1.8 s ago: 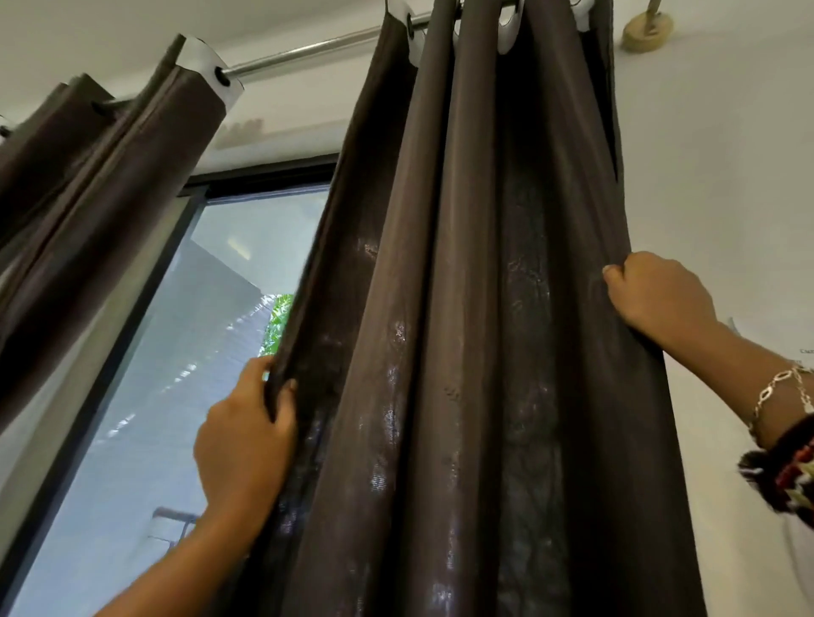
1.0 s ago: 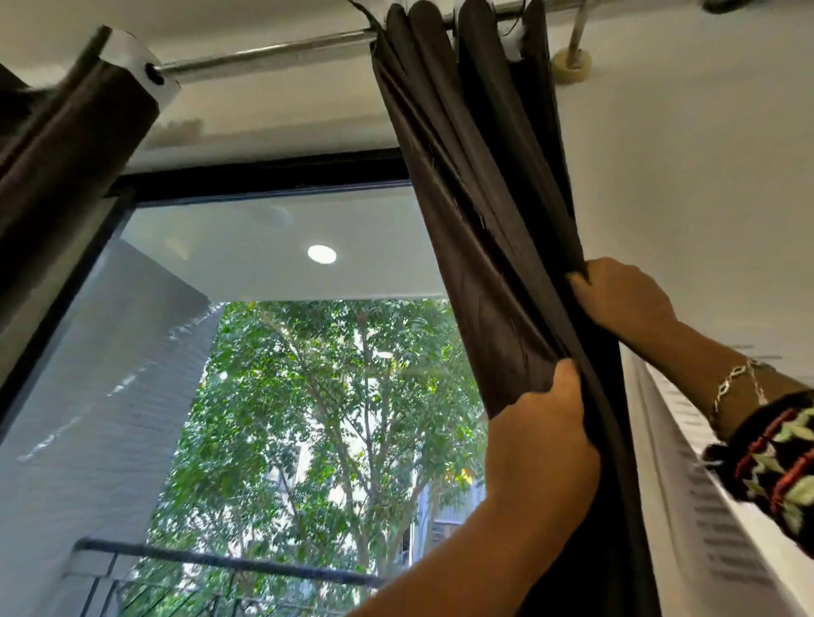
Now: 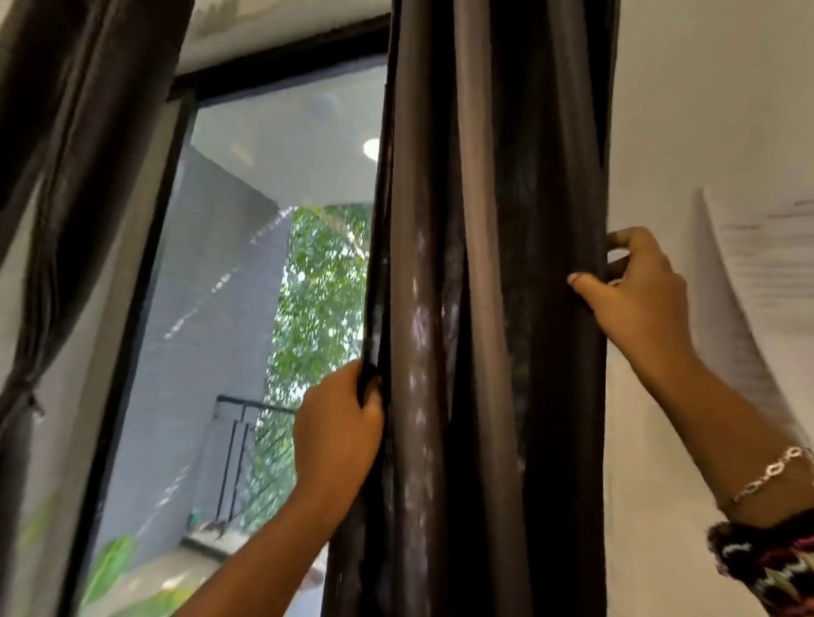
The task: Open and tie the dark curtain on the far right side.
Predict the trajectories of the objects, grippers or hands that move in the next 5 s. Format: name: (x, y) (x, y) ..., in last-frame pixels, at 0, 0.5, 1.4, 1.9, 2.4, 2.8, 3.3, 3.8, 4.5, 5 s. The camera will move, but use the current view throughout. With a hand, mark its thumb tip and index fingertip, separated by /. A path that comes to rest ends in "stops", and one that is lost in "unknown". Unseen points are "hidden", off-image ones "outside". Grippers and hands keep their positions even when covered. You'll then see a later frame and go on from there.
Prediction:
dark brown curtain: (483, 305) (426, 444) (402, 554) (409, 554) (408, 539) (406, 526) (444, 573) (453, 590) (435, 604) (425, 532)
left hand: (370, 374)/(385, 376) (283, 520)/(302, 511) outside/(291, 595) outside/(283, 599) outside outside outside outside outside outside
right hand: (569, 267)/(599, 237) (301, 547)/(346, 466) outside outside outside outside outside outside outside outside

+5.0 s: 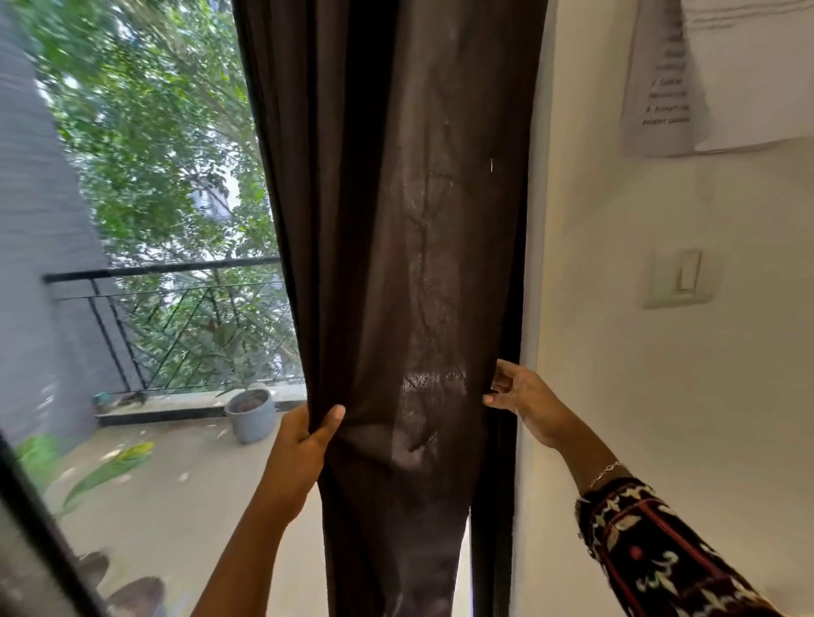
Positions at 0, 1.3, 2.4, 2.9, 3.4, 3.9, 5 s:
dark brown curtain: (401, 293) (439, 307) (460, 334) (458, 328) (472, 332) (481, 339) (476, 373)
dark fabric tieback: hidden hidden hidden hidden hidden (444, 480) (465, 534)
left hand: (339, 401)/(344, 388) (447, 471)/(454, 458) (460, 456)/(453, 435) (478, 480)/(483, 460) (425, 443)/(452, 396) (447, 447)/(466, 429) (451, 488)/(474, 502)
right hand: (478, 401)/(469, 369) (423, 440)/(439, 404) (497, 468)/(498, 425) (425, 467)/(460, 420) (466, 465)/(471, 439) (472, 472)/(479, 446) (501, 495)/(478, 512)

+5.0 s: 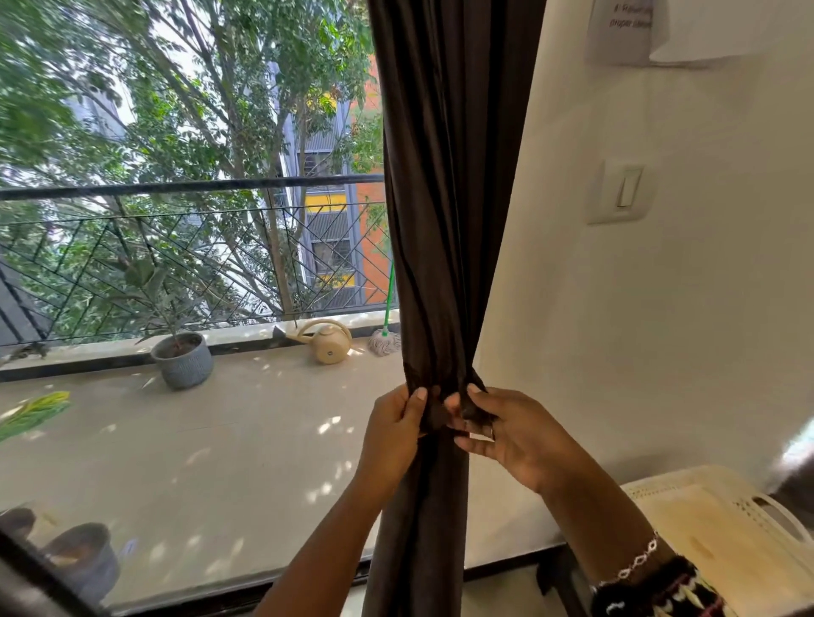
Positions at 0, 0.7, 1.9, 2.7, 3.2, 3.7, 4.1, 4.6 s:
dark brown curtain: (443, 280) (431, 291) (422, 304) (415, 306) (416, 311) (414, 313) (414, 313) (423, 309)
dark fabric tieback: (448, 410) (415, 401) (406, 397) (387, 400) (399, 403) (409, 416) (404, 419) (416, 408)
left hand: (419, 387)/(441, 398) (380, 388)/(382, 392) (396, 390)/(399, 393) (385, 398)/(392, 401) (397, 403)/(399, 399) (389, 403)/(397, 381) (397, 400)/(404, 391) (372, 389)/(379, 380)
right hand: (466, 389)/(446, 404) (409, 394)/(393, 411) (418, 402)/(419, 389) (405, 391)/(405, 372) (409, 399)/(408, 395) (425, 441)/(405, 433) (413, 415)/(403, 418) (440, 414)/(439, 420)

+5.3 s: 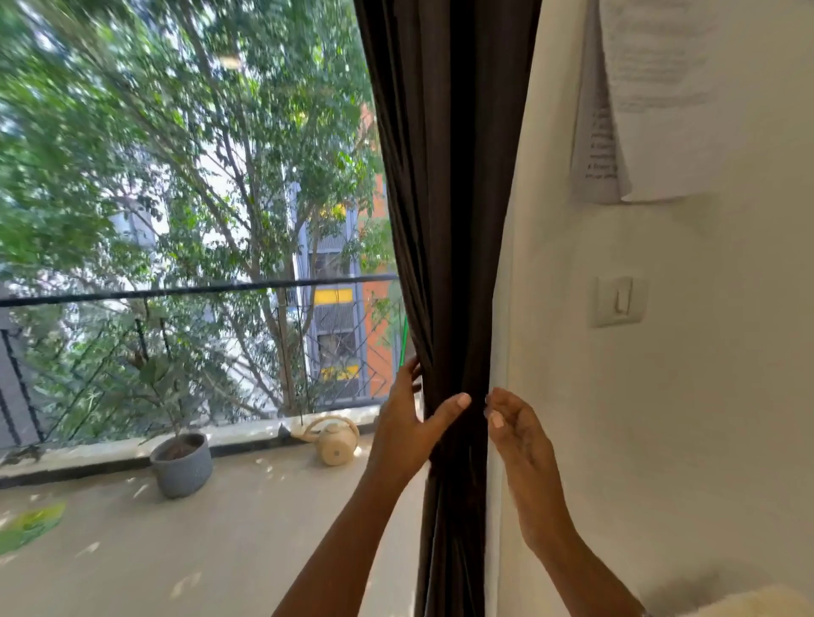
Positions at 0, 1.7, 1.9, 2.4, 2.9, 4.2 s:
dark brown curtain: (449, 293) outside outside outside (293, 107) (359, 586)
left hand: (471, 392)/(427, 345) outside outside outside (275, 207)/(269, 173) outside/(598, 576)
right hand: (489, 416)/(485, 387) outside outside outside (317, 142)/(350, 90) outside/(692, 604)

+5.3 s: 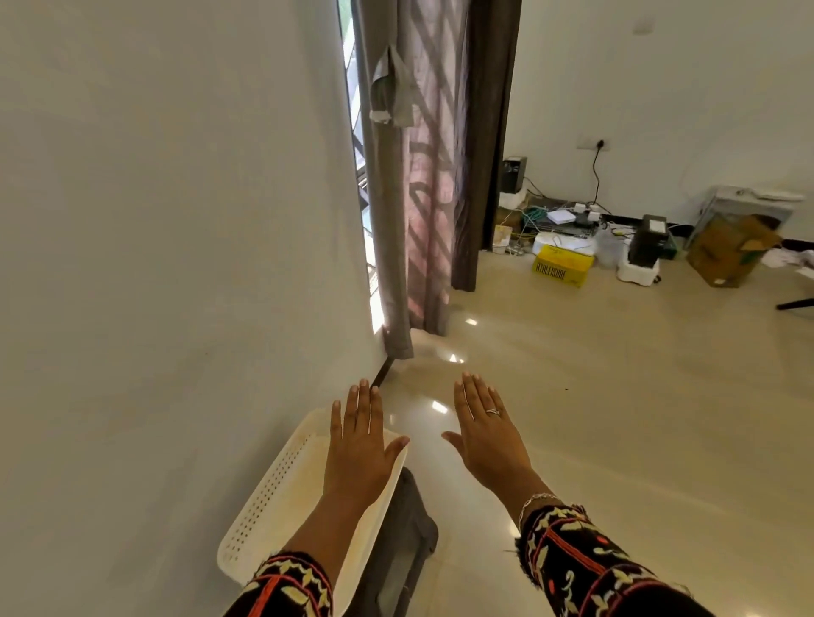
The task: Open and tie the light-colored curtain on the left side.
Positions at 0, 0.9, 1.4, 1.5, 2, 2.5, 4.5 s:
left hand: (408, 423)/(375, 391) (474, 235)/(448, 216) (464, 145)/(448, 123) (466, 132)/(449, 116) (469, 51)/(458, 30) outside unknown
right hand: (443, 423)/(462, 375) (495, 263)/(498, 235) (469, 179)/(472, 157) (465, 171)/(468, 149) (475, 66)/(467, 74) outside unknown

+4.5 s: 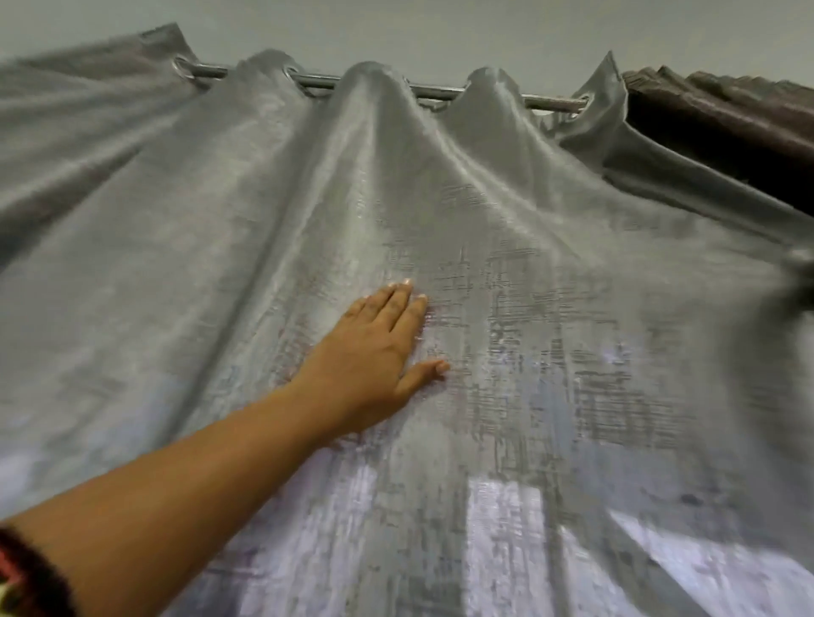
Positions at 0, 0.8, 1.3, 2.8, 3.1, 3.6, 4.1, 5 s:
light gray curtain: hidden (231, 342) outside (110, 289) (111, 271) (80, 231) (167, 292) (123, 287)

